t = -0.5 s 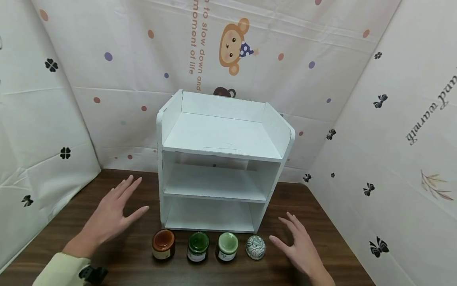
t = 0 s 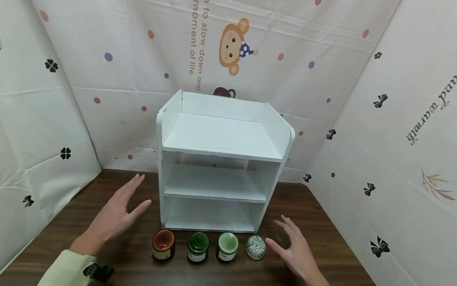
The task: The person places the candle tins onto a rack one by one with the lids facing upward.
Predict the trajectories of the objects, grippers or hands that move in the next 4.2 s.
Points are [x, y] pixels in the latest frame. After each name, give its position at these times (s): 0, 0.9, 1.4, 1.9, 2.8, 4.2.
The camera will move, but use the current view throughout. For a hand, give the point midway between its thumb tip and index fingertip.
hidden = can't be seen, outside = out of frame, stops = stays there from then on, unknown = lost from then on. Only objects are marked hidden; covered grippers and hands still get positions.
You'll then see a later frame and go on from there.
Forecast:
left hand: [146, 189] [153, 182] [158, 176] [162, 173] stops
right hand: [273, 232] [263, 235] [260, 236] [258, 240] [255, 242] [255, 247]

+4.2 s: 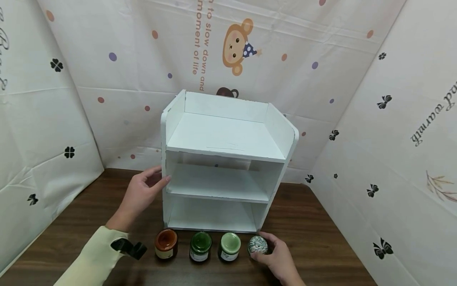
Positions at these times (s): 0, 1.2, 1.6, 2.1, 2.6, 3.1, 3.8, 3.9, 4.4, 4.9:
right hand: [257, 247] [256, 249] [256, 249] [257, 249] [256, 248] [256, 245] [256, 241] stops

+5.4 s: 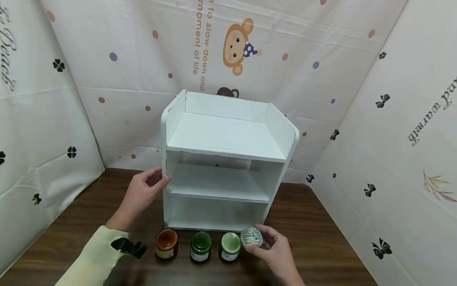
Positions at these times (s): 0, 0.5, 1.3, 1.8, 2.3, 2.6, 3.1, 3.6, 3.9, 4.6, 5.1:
right hand: [252, 239] [250, 239] [250, 240] [249, 240] [250, 239] [250, 238] [251, 237] [252, 235] [251, 234] [248, 233] [249, 230]

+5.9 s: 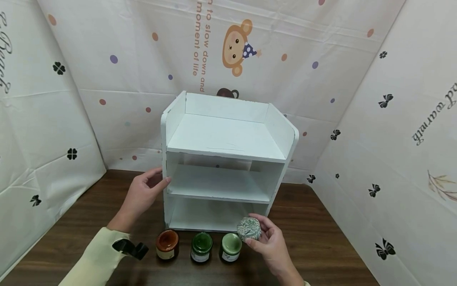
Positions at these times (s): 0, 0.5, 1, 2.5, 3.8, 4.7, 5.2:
green and white patterned candle tin: [248, 230] [247, 229] [246, 226] [238, 221] [225, 213] [221, 205] [220, 202]
right hand: [248, 230] [246, 232] [244, 227] [237, 222] [224, 213] [221, 205] [219, 202]

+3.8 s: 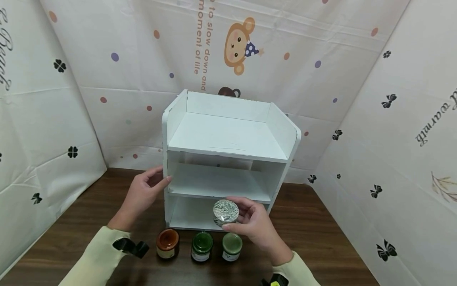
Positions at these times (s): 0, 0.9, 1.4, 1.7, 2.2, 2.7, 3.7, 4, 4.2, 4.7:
green and white patterned candle tin: [226, 213] [222, 205] [221, 202] [219, 199] [216, 194] [212, 188] [204, 170] [200, 165] [198, 159] [194, 148]
right hand: [226, 213] [222, 205] [220, 202] [218, 200] [215, 195] [211, 189] [202, 170] [198, 165] [196, 160] [192, 147]

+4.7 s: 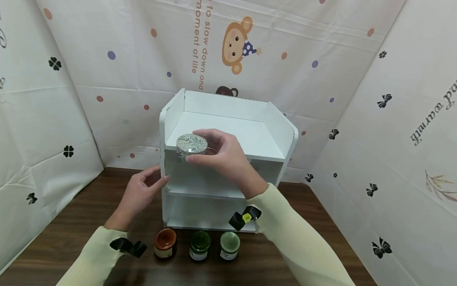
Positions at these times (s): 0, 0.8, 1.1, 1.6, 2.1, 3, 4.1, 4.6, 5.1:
green and white patterned candle tin: [191, 147] [184, 134] [184, 132] stops
right hand: [189, 146] [182, 132] [180, 130] [180, 128] [180, 128] [181, 128] [187, 129] [196, 127] [201, 132]

